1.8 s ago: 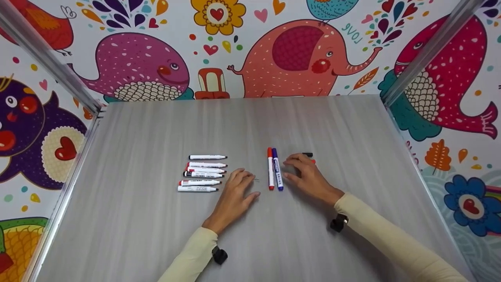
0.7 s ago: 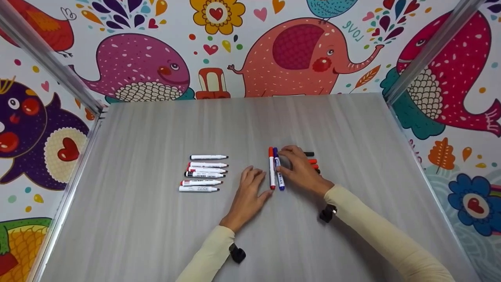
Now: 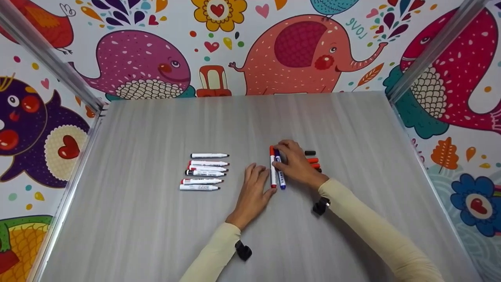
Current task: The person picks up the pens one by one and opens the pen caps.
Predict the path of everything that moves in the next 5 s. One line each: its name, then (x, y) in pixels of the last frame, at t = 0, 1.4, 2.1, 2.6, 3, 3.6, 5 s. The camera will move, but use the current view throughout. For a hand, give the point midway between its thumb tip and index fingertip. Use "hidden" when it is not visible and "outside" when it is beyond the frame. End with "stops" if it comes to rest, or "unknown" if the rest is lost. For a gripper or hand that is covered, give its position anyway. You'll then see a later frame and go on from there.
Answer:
white marker with red end: (273, 172) (273, 179) (273, 193) (268, 194) (267, 198) (259, 198) (261, 190)
red marker cap: (272, 150) (272, 155) (272, 165) (272, 167) (274, 169) (277, 172) (281, 190)
left hand: (273, 184) (272, 189) (274, 199) (273, 197) (270, 195) stops
right hand: (273, 159) (271, 160) (269, 172) (269, 172) (270, 175) (271, 177) (273, 196)

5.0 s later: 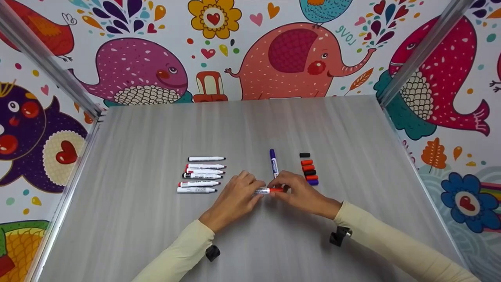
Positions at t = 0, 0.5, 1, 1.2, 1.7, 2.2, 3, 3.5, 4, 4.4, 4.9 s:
white marker with red end: (257, 191) (259, 191) (263, 193) (264, 193) (262, 196) (262, 197) (262, 197) (238, 191) (221, 195) (214, 196) (209, 198)
red marker cap: (276, 190) (276, 189) (276, 192) (276, 192) (273, 196) (273, 197) (276, 198) (294, 183) (300, 184) (303, 185) (307, 187)
left hand: (264, 194) (264, 195) (267, 196) (268, 197) (267, 201) (267, 202) (263, 200) (243, 196) (227, 200) (220, 201) (215, 203)
right hand: (269, 196) (267, 197) (268, 198) (268, 198) (267, 202) (267, 204) (270, 201) (289, 189) (295, 190) (299, 192) (304, 193)

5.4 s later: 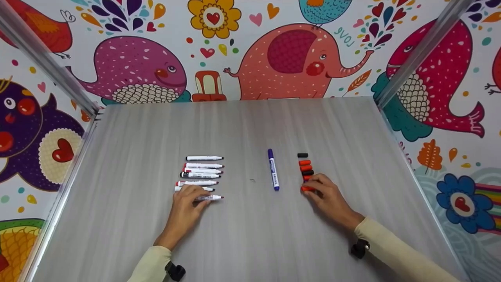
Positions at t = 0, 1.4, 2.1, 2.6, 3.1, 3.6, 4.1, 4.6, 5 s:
white marker with red end: (204, 198) (203, 195) (204, 193) (201, 194) (194, 193) stops
left hand: (210, 201) (207, 200) (206, 198) (210, 194) (224, 194) (236, 195) (241, 194) (248, 193) (255, 192)
right hand: (303, 195) (306, 192) (307, 192) (305, 189) (300, 186) (295, 183) (291, 181) (286, 175) (283, 171)

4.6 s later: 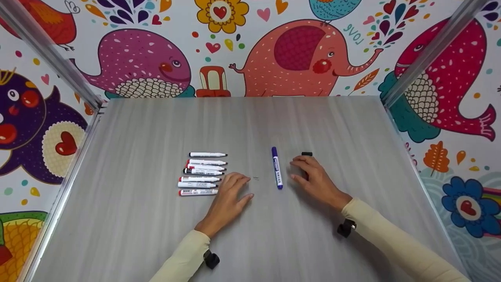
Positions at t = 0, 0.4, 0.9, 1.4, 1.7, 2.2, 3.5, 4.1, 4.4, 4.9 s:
white marker with blue end: (278, 173) (278, 173) (278, 173) (278, 173) (278, 173) (278, 173) (277, 180) (275, 190) (275, 195) (272, 195)
blue marker cap: (274, 152) (274, 152) (274, 152) (274, 152) (274, 152) (274, 152) (275, 157) (272, 163) stops
left hand: (251, 191) (258, 190) (266, 189) (272, 188) (275, 188) (279, 187) (277, 189) (275, 197) stops
right hand: (290, 174) (286, 170) (282, 166) (279, 162) (278, 160) (276, 157) (274, 162) (271, 168) (270, 170) (270, 172)

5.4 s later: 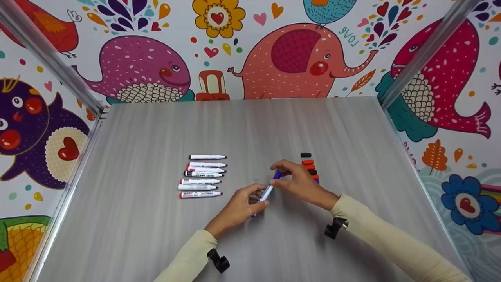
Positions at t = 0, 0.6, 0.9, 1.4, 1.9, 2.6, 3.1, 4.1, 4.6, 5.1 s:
white marker with blue end: (264, 197) (259, 196) (258, 196) (258, 195) (261, 193) (264, 195) (262, 198) (224, 194) (214, 195) (210, 195)
blue marker cap: (278, 175) (280, 184) (280, 186) (279, 190) (279, 191) (275, 193) (284, 189) (301, 182) (309, 182) (311, 186)
left hand: (269, 200) (266, 200) (266, 199) (265, 198) (265, 198) (268, 201) (267, 203) (227, 199) (216, 200) (213, 200)
right hand: (269, 179) (270, 189) (269, 192) (268, 196) (268, 199) (270, 201) (269, 203) (296, 187) (307, 187) (309, 192)

